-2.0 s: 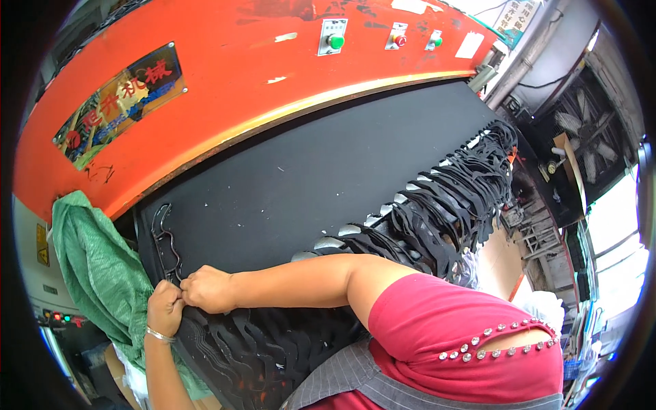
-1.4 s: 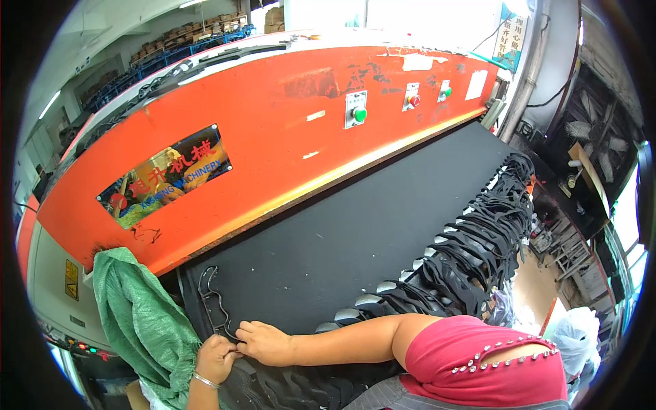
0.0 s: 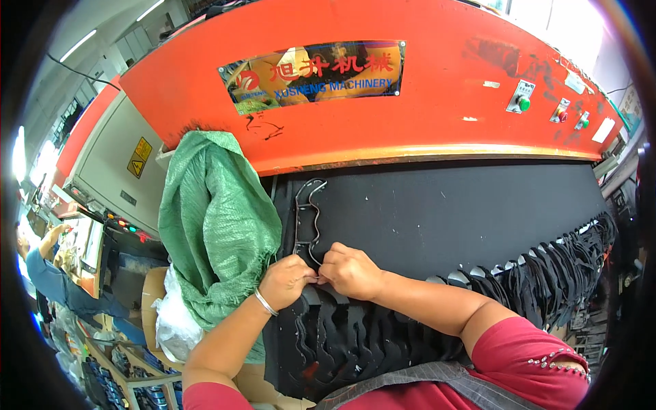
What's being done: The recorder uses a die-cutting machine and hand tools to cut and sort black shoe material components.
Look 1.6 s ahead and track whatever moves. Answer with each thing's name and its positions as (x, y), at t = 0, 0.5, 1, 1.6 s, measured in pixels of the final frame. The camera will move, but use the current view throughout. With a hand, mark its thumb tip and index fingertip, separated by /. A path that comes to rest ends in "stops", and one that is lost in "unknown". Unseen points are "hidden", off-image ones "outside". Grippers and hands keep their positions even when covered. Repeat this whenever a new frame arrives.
wavy steel cutting die: (309, 225) (296, 221) hidden hidden
left hand: (310, 279)/(314, 277) (297, 276)/(294, 268) (413, 298)/(397, 288) (506, 307)/(502, 303)
right hand: (327, 281)/(330, 279) (409, 258)/(402, 242) (621, 161)/(622, 155) (617, 123)/(621, 117)

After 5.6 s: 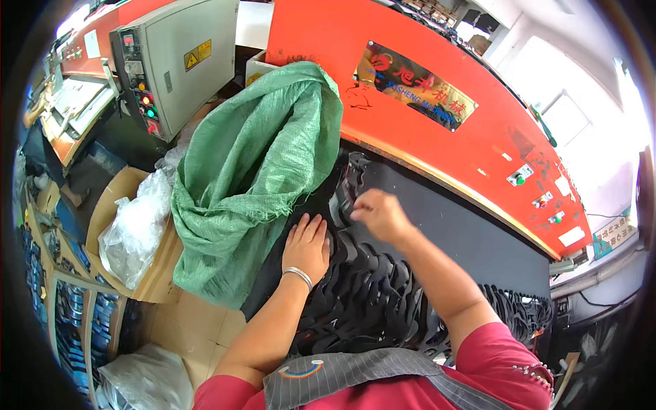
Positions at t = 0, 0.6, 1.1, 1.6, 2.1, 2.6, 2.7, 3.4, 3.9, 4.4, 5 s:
wavy steel cutting die: (351, 184) (354, 250) (418, 301) (422, 293) (511, 309) (528, 382) (524, 394) (546, 368) (553, 294) (542, 280) (544, 281)
stack of black cut pieces: hidden hidden hidden (415, 285) (346, 218) (534, 281) (544, 303) (549, 304) hidden hidden hidden
right hand: (354, 215)/(358, 209) (381, 317)/(386, 296) (390, 318)/(399, 299) (407, 341)/(412, 310) (493, 341)/(491, 334) (508, 397)/(508, 393) (507, 407)/(504, 404) (532, 383)/(529, 383) (549, 310)/(551, 304) (535, 300)/(541, 289) (537, 303)/(545, 288)

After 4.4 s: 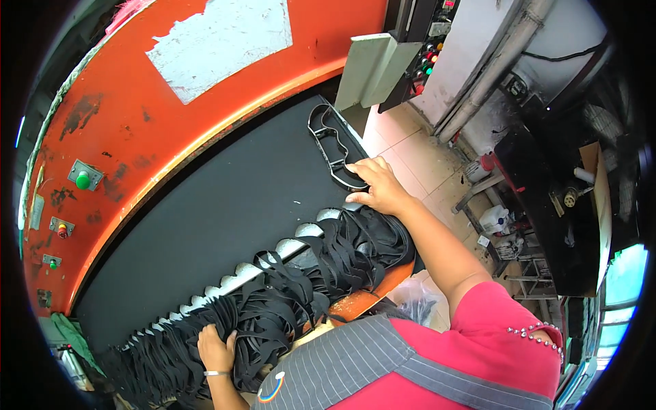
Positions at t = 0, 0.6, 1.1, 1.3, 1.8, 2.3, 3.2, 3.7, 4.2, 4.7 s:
wavy steel cutting die: (334, 149) (331, 151) (325, 150) (322, 152) (314, 134) (292, 104) (292, 104) (292, 104) (315, 128) (333, 147)
left hand: (233, 336)/(214, 329) (290, 217)/(291, 191) (318, 198)/(313, 172) (319, 197)/(313, 173) (310, 176)/(302, 150) (104, 245)/(97, 237) (169, 251)/(169, 244) (249, 240)/(236, 246) (280, 301)/(263, 304) (348, 192)/(346, 187)
right hand: (350, 200)/(350, 167) (358, 207)/(356, 156) (348, 207)/(341, 174) (349, 206)/(340, 174) (345, 181)/(341, 140) (242, 193)/(239, 170) (152, 229)/(155, 218) (252, 177)/(256, 170) (343, 154)/(340, 154) (364, 192)/(366, 192)

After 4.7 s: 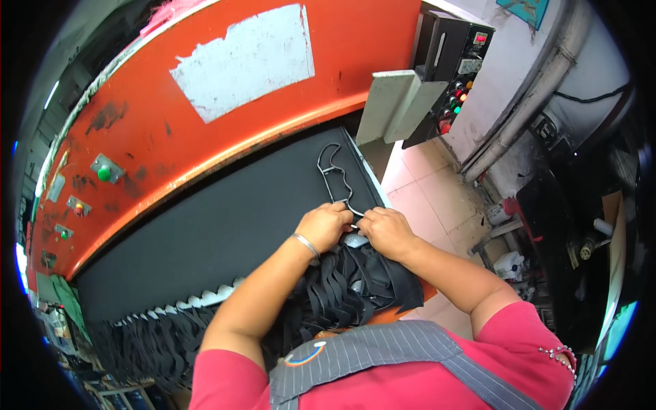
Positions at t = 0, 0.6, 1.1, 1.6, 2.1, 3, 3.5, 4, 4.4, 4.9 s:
wavy steel cutting die: (338, 184) (343, 193) (341, 188) (341, 186) (328, 194) (326, 186) stops
green and yellow hammer: (41, 179) (41, 179) (41, 179) (41, 179) (41, 179) (38, 188) (142, 217) (448, 164) (388, 234) (387, 238)
left hand: (348, 229)/(347, 223) (359, 242)/(354, 237) (359, 240)/(358, 236) (354, 235)/(352, 224) (76, 230)/(74, 228) (50, 216)/(51, 218) (217, 295)/(221, 295) (319, 314)/(302, 304) stops
right hand: (364, 231)/(366, 231) (368, 246)/(374, 244) (368, 244)/(377, 242) (340, 206)/(344, 199) (343, 215)/(347, 206) (286, 294)/(295, 283) (217, 301)/(216, 252) (432, 259)/(435, 232) (419, 275)/(426, 270) (419, 269)/(425, 271)

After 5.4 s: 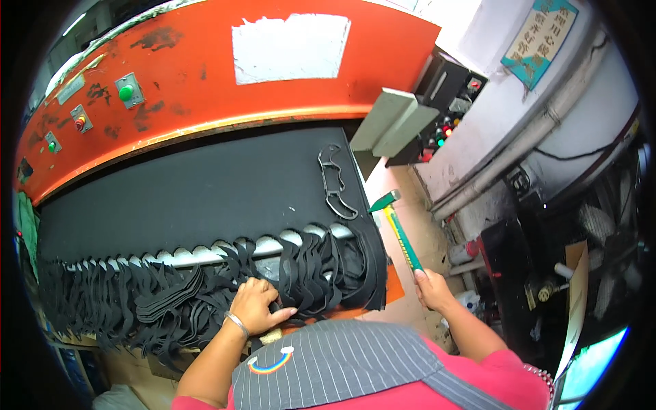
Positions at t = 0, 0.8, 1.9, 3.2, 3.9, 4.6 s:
wavy steel cutting die: (334, 182) (334, 182) (335, 184) (331, 185) (303, 240) (210, 235)
green and yellow hammer: (402, 236) outside stops
stack of black cut pieces: hidden hidden hidden (335, 187) (289, 256) (155, 235)
left hand: (293, 315)/(275, 304) (288, 311)/(272, 301) (331, 233)/(329, 221) (319, 184)/(346, 184) (308, 311)/(284, 259) (150, 290)/(148, 263)
right hand: (417, 273)/(418, 279) (337, 22)/(320, 25) (349, 227)/(350, 223) (369, 236)/(373, 231) (286, 289)/(284, 259) (225, 288)/(224, 280)

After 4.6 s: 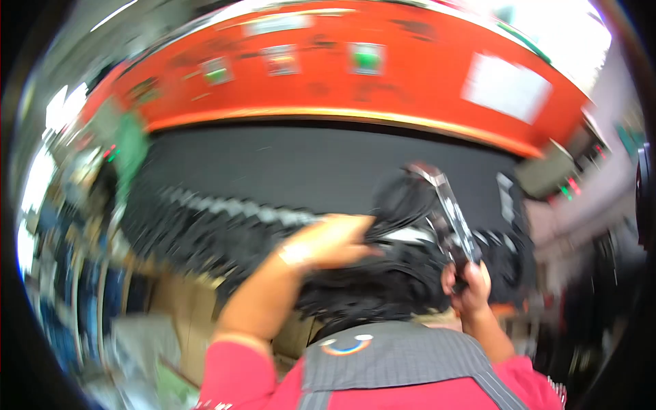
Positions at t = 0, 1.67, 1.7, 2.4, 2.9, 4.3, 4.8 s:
wavy steel cutting die: (451, 220) (525, 195) (525, 195) (520, 182) (520, 146) (520, 146) (520, 168)
stack of black cut pieces: (400, 205) hidden hidden hidden hidden (376, 176) (376, 176)
left hand: (376, 255)/(370, 228) (484, 226)/(479, 204) (484, 226)/(479, 204) (484, 213)/(483, 195) (415, 134)/(415, 127) (423, 223)/(413, 217) (424, 276)/(406, 266)
right hand: (476, 265)/(455, 259) (489, 239)/(506, 221) (489, 239)/(504, 223) (488, 227)/(497, 214) (506, 190)/(521, 175) (420, 230)/(424, 222) (494, 206)/(496, 199)

